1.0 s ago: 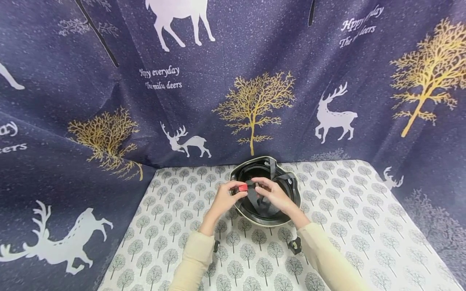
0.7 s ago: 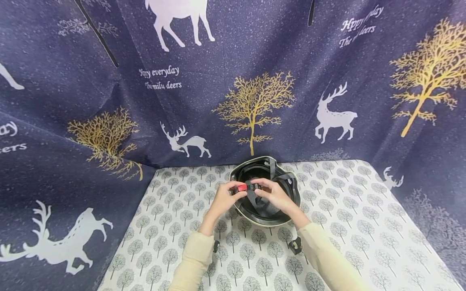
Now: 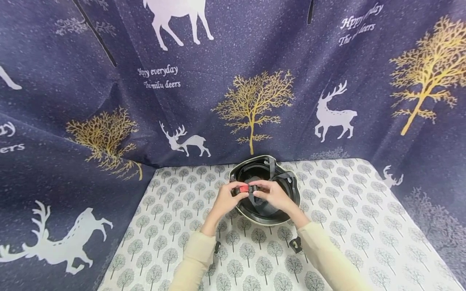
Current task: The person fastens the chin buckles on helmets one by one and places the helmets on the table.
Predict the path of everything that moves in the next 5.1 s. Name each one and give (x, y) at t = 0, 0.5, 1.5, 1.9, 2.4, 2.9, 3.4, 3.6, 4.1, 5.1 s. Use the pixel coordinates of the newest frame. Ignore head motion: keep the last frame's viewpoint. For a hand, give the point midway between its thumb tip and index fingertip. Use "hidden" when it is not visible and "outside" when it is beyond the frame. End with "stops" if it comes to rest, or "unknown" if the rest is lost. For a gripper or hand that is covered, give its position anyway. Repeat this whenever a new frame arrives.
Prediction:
cream helmet with black lining: (264, 191) (264, 190) (265, 190) (262, 191) (262, 193) (251, 196) (257, 196) (260, 195) (265, 194) (240, 198)
left hand: (247, 191) (252, 190) (242, 192) (242, 196) (236, 196) (223, 195) (234, 190) (235, 190) (240, 189) (227, 184)
right hand: (250, 189) (253, 184) (248, 201) (275, 181) (287, 185) (275, 192) (272, 193) (261, 197) (242, 212) (246, 200)

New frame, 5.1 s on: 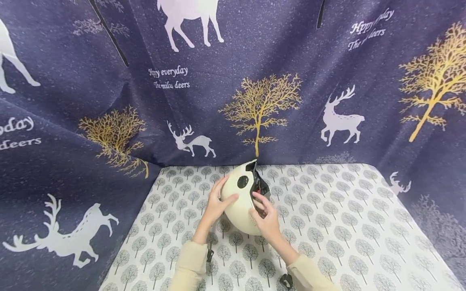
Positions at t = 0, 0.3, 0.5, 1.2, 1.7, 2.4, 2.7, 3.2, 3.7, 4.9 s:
cream helmet with black lining: (245, 199) (246, 198) (248, 199) (247, 199) (237, 198) (250, 198) (257, 198) (262, 198) (266, 199) (267, 202)
left hand: (232, 185) (234, 184) (234, 184) (234, 184) (222, 182) (236, 181) (245, 180) (247, 184) (247, 189) (253, 194)
right hand: (250, 201) (256, 196) (262, 183) (247, 171) (254, 170) (273, 172) (273, 172) (272, 175) (282, 177) (287, 188)

